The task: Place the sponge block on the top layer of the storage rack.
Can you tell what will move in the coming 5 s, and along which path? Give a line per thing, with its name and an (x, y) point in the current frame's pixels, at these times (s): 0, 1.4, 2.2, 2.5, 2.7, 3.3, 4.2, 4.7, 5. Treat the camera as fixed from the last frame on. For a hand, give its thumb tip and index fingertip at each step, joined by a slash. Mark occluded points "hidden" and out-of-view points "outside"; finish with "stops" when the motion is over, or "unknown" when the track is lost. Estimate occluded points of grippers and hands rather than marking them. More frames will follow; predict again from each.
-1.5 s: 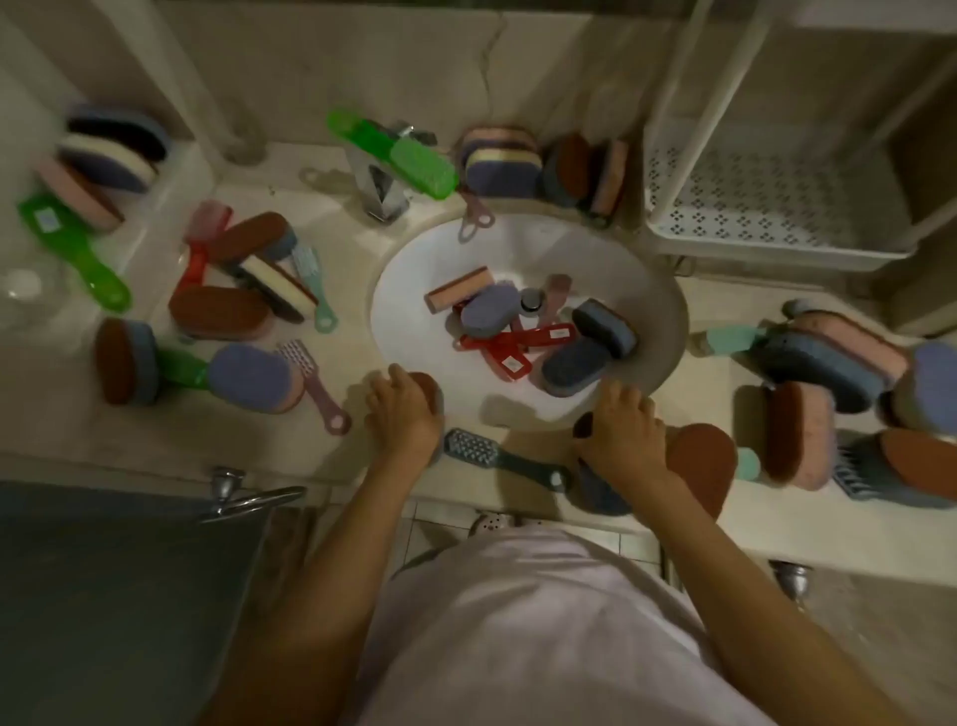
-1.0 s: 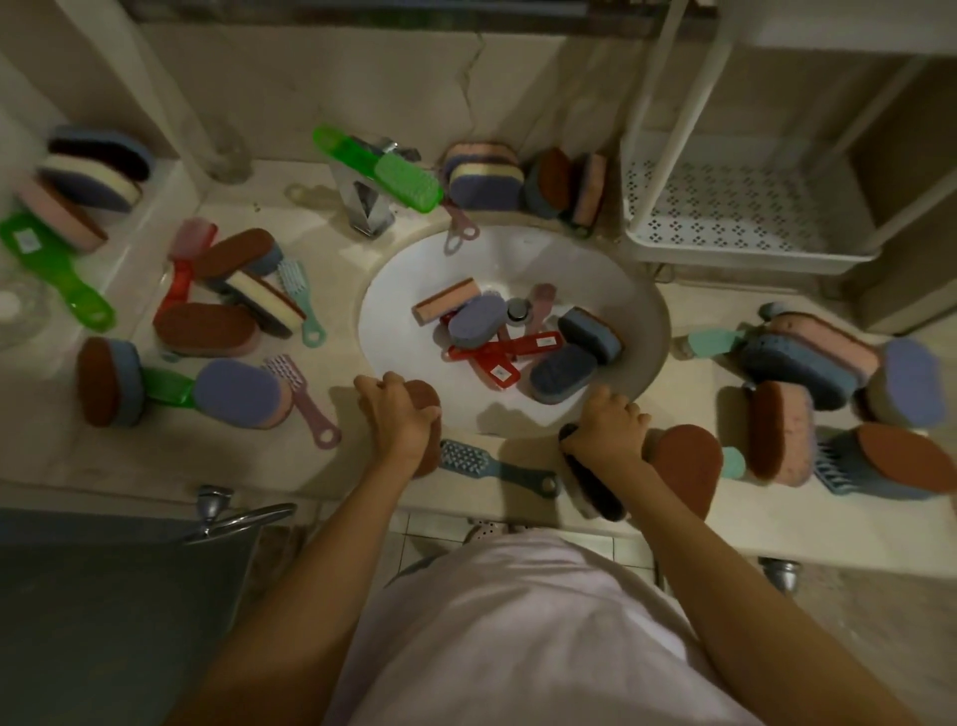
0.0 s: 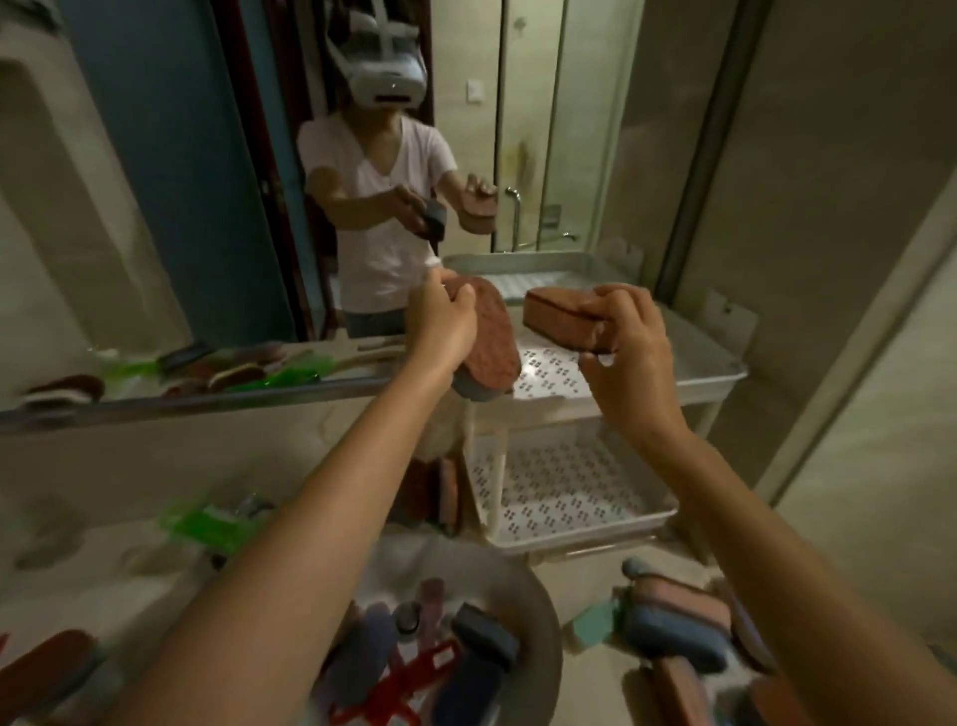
blue sponge with brown pad: (484, 338) (513, 335) (518, 344) stops
pink sponge with brown and dark pads: (567, 319) (555, 329) (559, 340) stops
pink sponge with brown pad: (677, 693) (677, 693) (677, 693) (677, 693) (677, 693) (684, 694) (659, 324) (612, 332) (599, 329)
pink sponge with brown pad: outside outside outside outside outside outside (571, 327) (550, 298) (538, 306)
left hand: (463, 275)/(458, 268) (531, 354)/(537, 327) (496, 319)/(501, 306) (475, 553)/(482, 546) (525, 712)/(522, 711) outside (568, 273)/(551, 292) (531, 271)/(542, 286) (518, 276)/(524, 292)
right hand: (590, 359)/(583, 312) (548, 346)/(548, 322) (561, 348)/(548, 318) (552, 555)/(538, 532) (619, 698)/(616, 667) outside/(722, 707) (682, 328)/(708, 318) (618, 333)/(625, 314) (601, 344)/(605, 323)

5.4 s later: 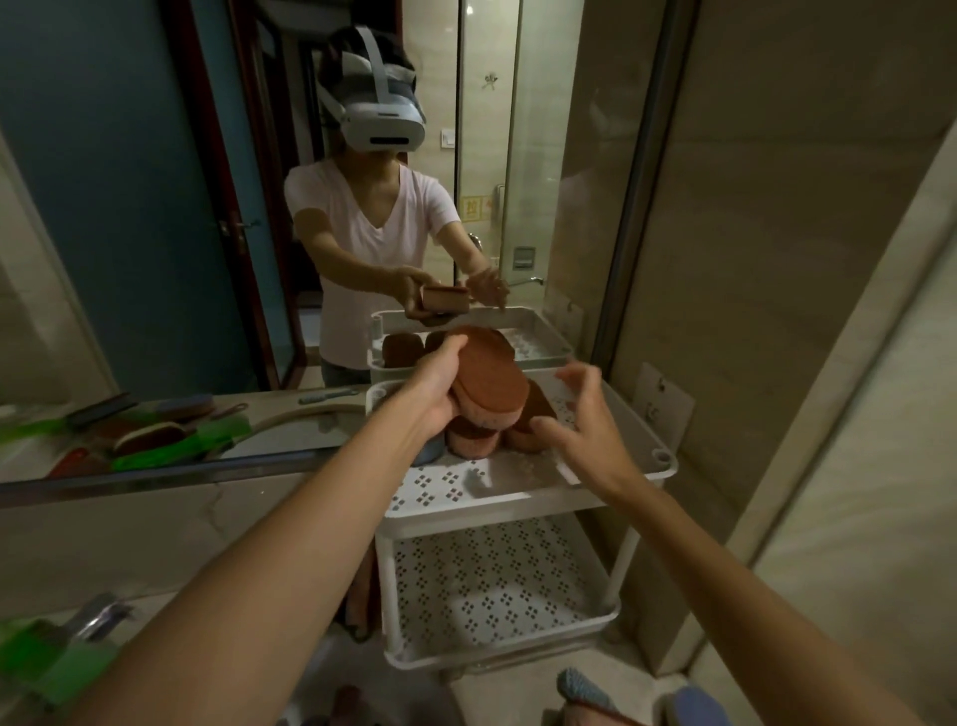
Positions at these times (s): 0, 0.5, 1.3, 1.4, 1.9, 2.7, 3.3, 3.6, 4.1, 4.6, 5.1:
pink sponge with brown pad: (487, 377) (566, 384) (566, 396) stops
blue sponge with brown pad: hidden hidden hidden hidden hidden outside outside outside outside (505, 557) (463, 450)
blue sponge with brown pad: outside outside outside outside outside outside outside outside outside (623, 572) (575, 453)
left hand: (469, 337)/(478, 346) (546, 402)/(539, 370) (528, 417)/(522, 393) (514, 389)/(517, 384) (469, 520)/(497, 523) outside outside outside outside (468, 534)/(447, 514) (434, 433)/(414, 406)
right hand: (526, 414)/(550, 370) (556, 384)/(572, 351) (557, 416)/(554, 384) (551, 406)/(549, 373) (540, 588)/(523, 553) outside outside outside outside (659, 629)/(652, 552) (606, 467)/(593, 423)

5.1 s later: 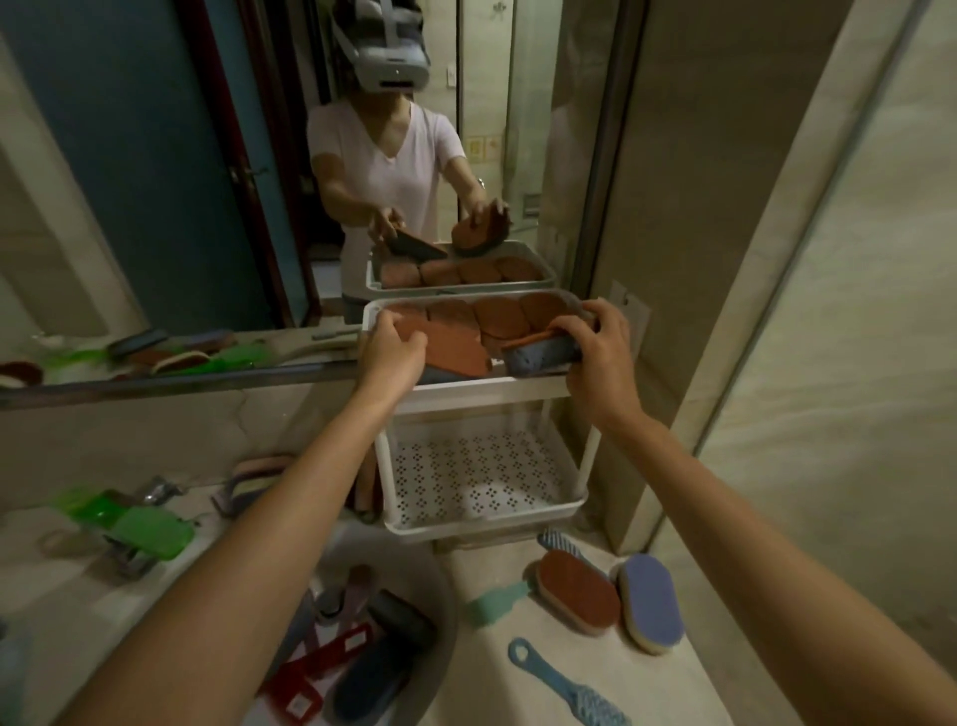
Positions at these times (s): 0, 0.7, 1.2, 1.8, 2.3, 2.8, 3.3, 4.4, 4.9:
pink sponge with brown pad: (577, 591) (577, 591) (577, 591) (558, 578) (558, 583) (524, 602) (524, 628) (395, 296) (409, 302)
yellow sponge with purple and brown pads: (650, 602) (650, 602) (650, 602) (650, 602) (650, 602) (643, 584) (619, 591) (491, 312) (475, 313)
left hand: (415, 328)/(400, 310) (452, 371)/(459, 353) (468, 376)/(465, 348) (497, 569)/(499, 546) (506, 627)/(495, 609) (524, 595)/(503, 577) (523, 588)/(523, 594) (386, 260)/(360, 272) (401, 273)/(390, 283)
right hand: (564, 361)/(554, 324) (556, 361)/(542, 348) (534, 362)/(524, 347) (554, 603)/(572, 570) (563, 617)/(587, 582) (618, 605)/(643, 587) (614, 604)/(636, 601) (492, 296)/(511, 300) (479, 299)/(503, 300)

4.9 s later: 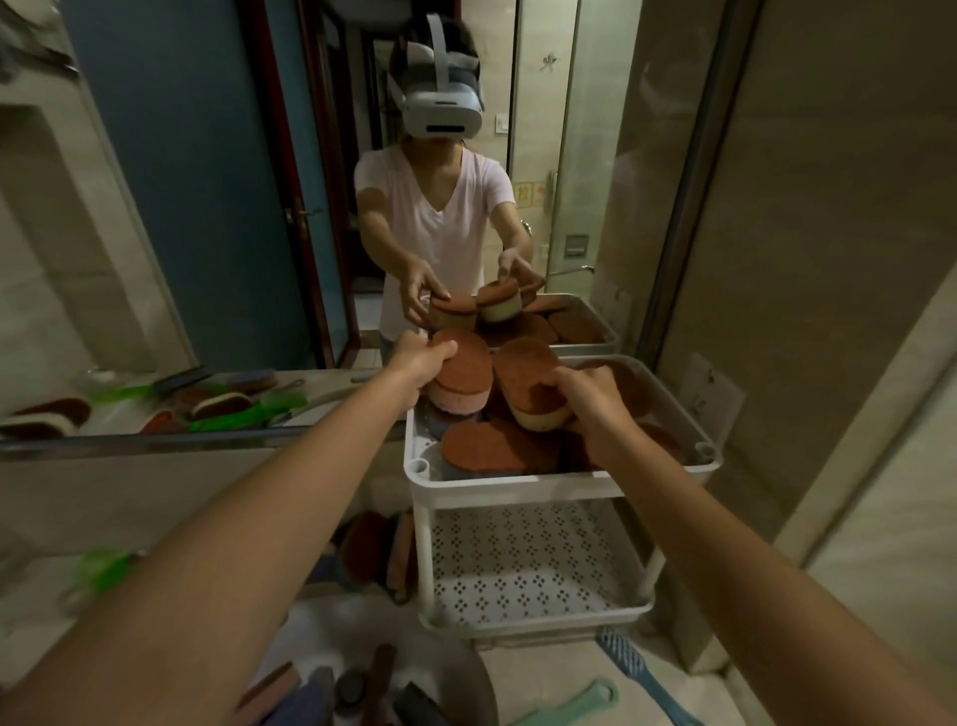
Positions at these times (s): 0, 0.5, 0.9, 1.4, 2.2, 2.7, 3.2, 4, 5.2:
yellow sponge with purple and brown pads: (531, 382) (525, 372) (509, 367) (512, 376) (509, 372) (515, 389) stops
pink sponge with purple and brown pads: hidden hidden hidden hidden hidden outside outside outside (325, 381)
yellow sponge with brown pad: hidden hidden hidden hidden hidden outside outside outside (421, 367)
left hand: (454, 339)/(440, 345) (451, 342)/(440, 355) (445, 347)/(418, 337) (452, 354)/(435, 352) (427, 330)/(431, 318) (209, 605)/(222, 619) outside outside (313, 316)/(327, 359)
right hand: (540, 371)/(564, 370) (537, 364)/(550, 364) (525, 356)/(543, 356) (520, 364)/(526, 346) (504, 371)/(499, 363) (302, 630)/(277, 603) outside outside (410, 407)/(445, 367)

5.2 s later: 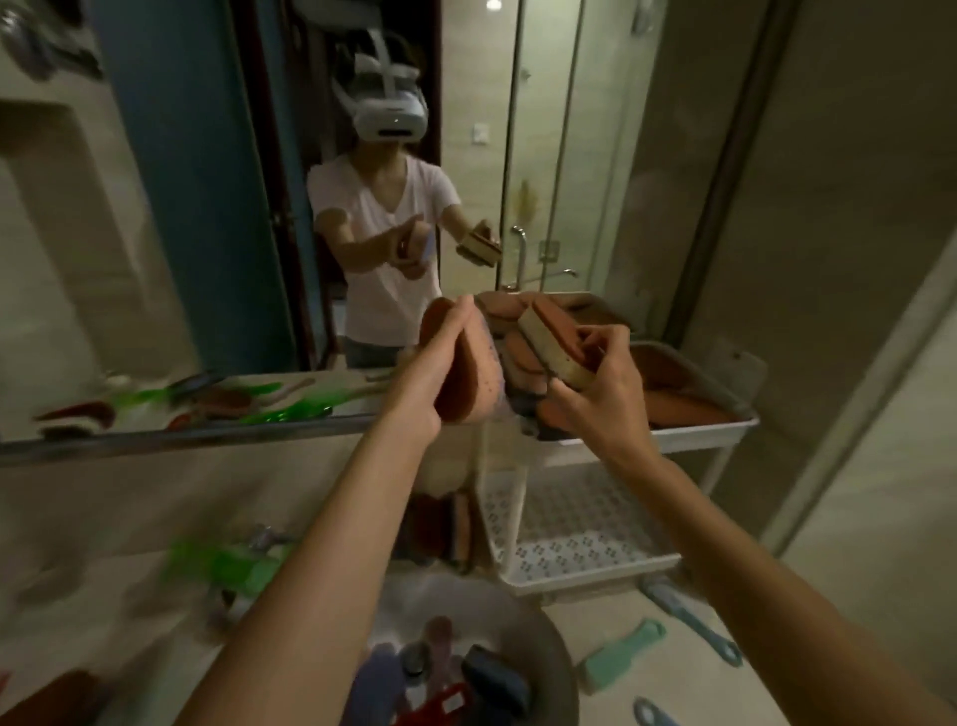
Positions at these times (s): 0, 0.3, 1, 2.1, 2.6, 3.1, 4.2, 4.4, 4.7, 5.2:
pink sponge with purple and brown pads: (461, 359) (558, 309) (564, 320) (626, 312) (676, 345) stops
yellow sponge with brown pad: (558, 343) (657, 328) (627, 340) (646, 362) (645, 355) (643, 356) (630, 350) stops
left hand: (474, 302)/(450, 342) (562, 268)/(548, 293) (555, 291)/(561, 305) (614, 281)/(614, 293) (656, 356)/(626, 328) (655, 376)/(624, 327) (469, 320)/(473, 321) (297, 477)/(304, 475) outside outside
right hand: (544, 376)/(579, 342) (641, 350)/(667, 325) (616, 346)/(622, 318) (631, 335)/(651, 311) (673, 348)/(672, 324) (657, 362)/(654, 336) (535, 382)/(510, 360) (382, 483)/(353, 459) outside outside

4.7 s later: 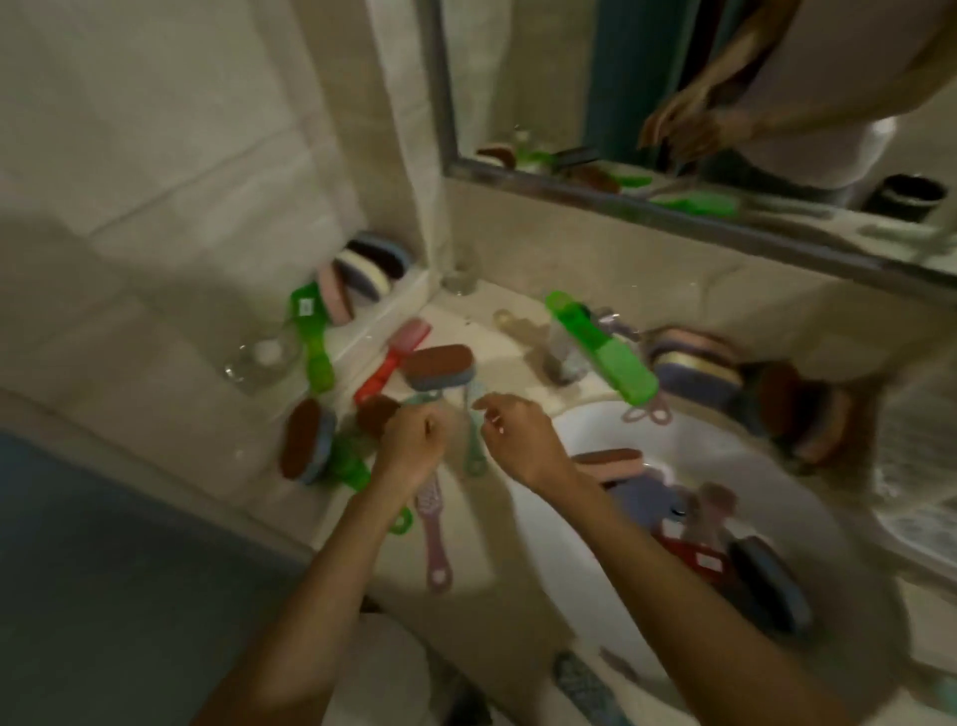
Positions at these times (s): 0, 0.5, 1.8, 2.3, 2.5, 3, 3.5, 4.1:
blue sponge with brown pad: (307, 440) (298, 430) outside outside outside outside outside outside
pink sponge with brown pad: (377, 416) (391, 428) outside outside outside outside outside outside
left hand: (440, 413)/(443, 426) (325, 435)/(275, 429) outside outside outside outside outside outside
right hand: (490, 423)/(475, 406) (362, 442)/(387, 404) outside outside outside outside outside outside

